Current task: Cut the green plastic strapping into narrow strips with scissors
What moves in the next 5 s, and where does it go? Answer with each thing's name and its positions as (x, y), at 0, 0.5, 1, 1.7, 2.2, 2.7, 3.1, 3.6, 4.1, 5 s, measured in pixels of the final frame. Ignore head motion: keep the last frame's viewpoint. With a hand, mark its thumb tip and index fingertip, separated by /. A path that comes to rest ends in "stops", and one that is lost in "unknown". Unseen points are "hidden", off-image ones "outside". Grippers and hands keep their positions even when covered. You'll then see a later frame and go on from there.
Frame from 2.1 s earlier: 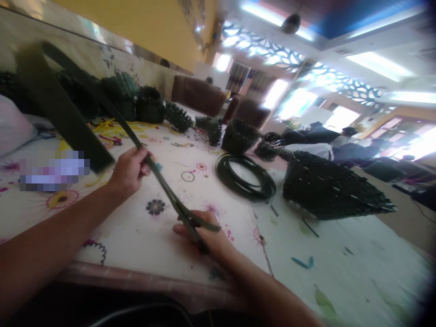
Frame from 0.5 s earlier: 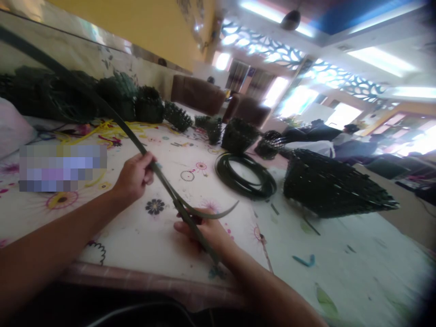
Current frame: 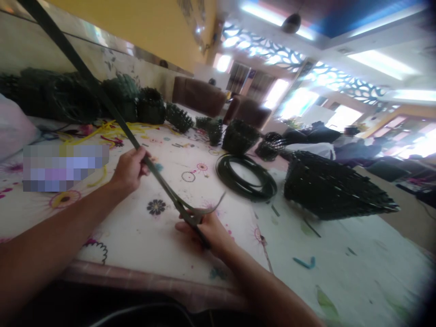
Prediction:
green plastic strap: (131, 136) (136, 137) (135, 139) (139, 141) (141, 144) (143, 147) (141, 146) (145, 151) (151, 163) (161, 176)
left hand: (147, 148)/(149, 155) (150, 151)/(154, 158) (149, 150)/(152, 155) (154, 156)/(156, 160) (153, 154)/(154, 158) (155, 156)/(156, 160) (151, 152)/(152, 156) stops

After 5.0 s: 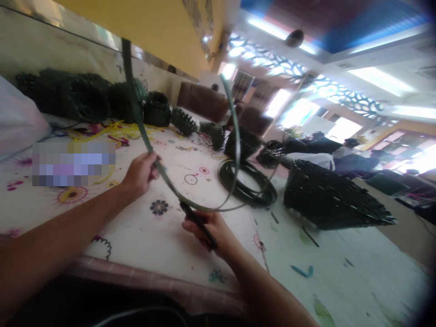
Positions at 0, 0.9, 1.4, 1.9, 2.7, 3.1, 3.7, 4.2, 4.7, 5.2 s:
green plastic strap: (165, 177) (171, 186) (172, 188) (173, 189) (175, 192) (175, 192) (176, 189) (175, 194) (175, 189) (177, 189)
left hand: (158, 154)/(159, 158) (162, 159)/(162, 163) (162, 156)/(160, 160) (163, 159)/(162, 164) (165, 162)/(163, 164) (165, 159)/(162, 162) (165, 162)/(163, 165) (167, 162)/(164, 166) (164, 159)/(160, 162) (170, 164)/(165, 169)
right hand: (181, 223)/(186, 225) (180, 224)/(184, 225) (181, 224)/(184, 222) (180, 224)/(184, 226) (181, 224)/(184, 222) (180, 224)/(187, 229) (182, 223)/(189, 228) (180, 226)/(185, 228) (182, 224)/(194, 229) (181, 222)/(197, 228)

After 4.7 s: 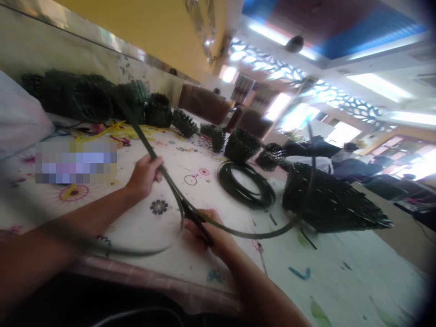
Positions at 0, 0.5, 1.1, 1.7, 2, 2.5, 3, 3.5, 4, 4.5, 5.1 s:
black-handled scissors: (195, 218) (196, 219) (195, 219) (195, 219) (195, 217) (194, 218) (197, 220) (195, 217) (196, 217) (194, 212) (196, 209)
left hand: (165, 159)/(161, 162) (170, 165)/(166, 169) (160, 155)/(160, 161) (164, 158)/(163, 164) (158, 153)/(159, 160) (163, 156)/(162, 163) (161, 156)/(163, 163) (165, 159)/(166, 167) (165, 158)/(166, 166) (166, 157)/(168, 168) (163, 155)/(165, 165)
right hand: (181, 223)/(193, 229) (180, 222)/(196, 227) (181, 223)/(195, 228) (181, 223)/(192, 228) (181, 224)/(190, 226) (182, 225)/(196, 229) (182, 222)/(196, 229) (182, 222)/(198, 226) (183, 223)/(196, 227) (186, 215)/(186, 219) (188, 215)/(186, 218)

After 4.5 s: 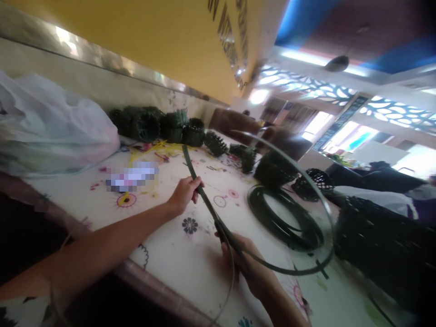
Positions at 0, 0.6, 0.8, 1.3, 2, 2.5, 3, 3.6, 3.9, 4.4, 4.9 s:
left hand: (202, 177)/(203, 187) (199, 174)/(200, 184) (199, 175)/(199, 182) (197, 172)/(196, 178) (197, 171)/(196, 179) (197, 171)/(197, 179) (198, 174)/(197, 181) (198, 174)/(198, 181) (200, 177)/(201, 186) (201, 179)/(203, 188) (196, 172)/(197, 180)
right hand: (222, 242)/(218, 244) (224, 242)/(218, 244) (226, 245)/(220, 246) (226, 249)/(220, 249) (224, 251)/(218, 245) (222, 250)/(216, 246) (220, 249)/(217, 249) (215, 249)/(216, 251) (216, 252)/(217, 250) (215, 248)/(219, 255) (216, 247)/(218, 252)

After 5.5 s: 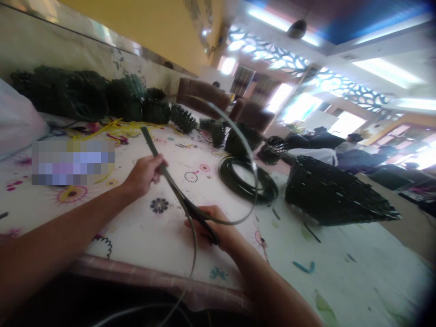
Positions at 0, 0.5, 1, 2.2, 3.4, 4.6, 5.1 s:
left hand: (163, 156)/(166, 165) (158, 149)/(159, 159) (161, 155)/(165, 163) (154, 149)/(158, 156) (157, 151)/(160, 159) (161, 152)/(166, 161) (160, 153)/(167, 160)

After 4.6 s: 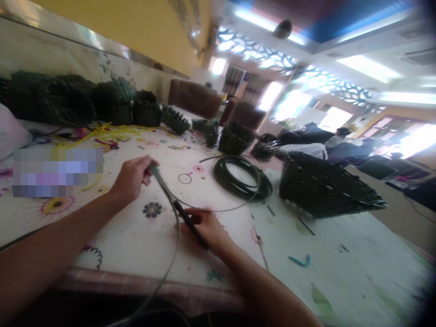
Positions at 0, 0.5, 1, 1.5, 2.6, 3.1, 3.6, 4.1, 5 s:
green plastic strap: (166, 190) (167, 190) (169, 189) (170, 188) (175, 188) (174, 187) (177, 188) stops
left hand: (150, 156)/(156, 164) (149, 156)/(157, 163) (154, 160)/(162, 167) (155, 162)/(153, 166) (162, 168)/(158, 175) (163, 169)/(160, 174) (166, 171)/(161, 178) (169, 175)/(164, 182) (173, 179)/(168, 185)
right hand: (175, 227)/(176, 224) (174, 227)/(176, 223) (174, 227)/(176, 222) (176, 224)/(179, 219) (179, 222)/(182, 219) (180, 222)/(184, 221) (181, 221)/(189, 223) (182, 221)/(185, 220) (180, 217)/(184, 216)

